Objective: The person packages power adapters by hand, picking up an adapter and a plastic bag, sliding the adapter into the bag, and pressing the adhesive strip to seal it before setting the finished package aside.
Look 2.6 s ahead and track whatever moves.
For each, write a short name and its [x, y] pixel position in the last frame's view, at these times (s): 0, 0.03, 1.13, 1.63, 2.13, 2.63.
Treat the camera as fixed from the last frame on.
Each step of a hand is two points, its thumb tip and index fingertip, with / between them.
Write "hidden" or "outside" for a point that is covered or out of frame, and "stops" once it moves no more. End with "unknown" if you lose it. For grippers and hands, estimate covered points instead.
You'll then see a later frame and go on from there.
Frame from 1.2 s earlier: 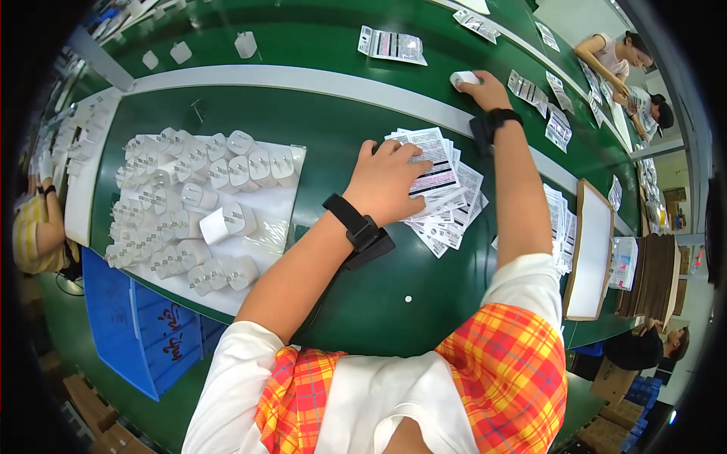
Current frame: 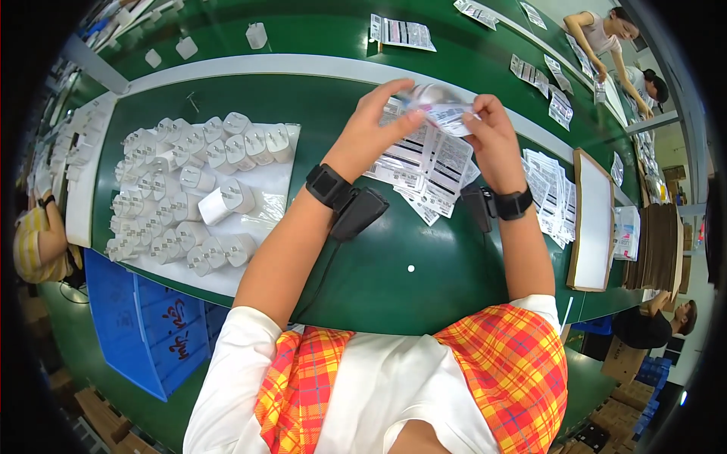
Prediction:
printed plastic packaging bag: [441, 111] [445, 111] [438, 117] [429, 134] [428, 146] [427, 145]
left hand: [403, 119]/[408, 97] [404, 116]/[408, 96] [407, 127]/[413, 119] [406, 166]/[420, 156] [399, 170]/[412, 158] [405, 165]/[410, 154]
right hand: [451, 126]/[457, 116] [456, 123]/[461, 114] [457, 131]/[450, 132] [427, 181]/[423, 176] [538, 239]/[537, 234] [550, 248]/[566, 215]

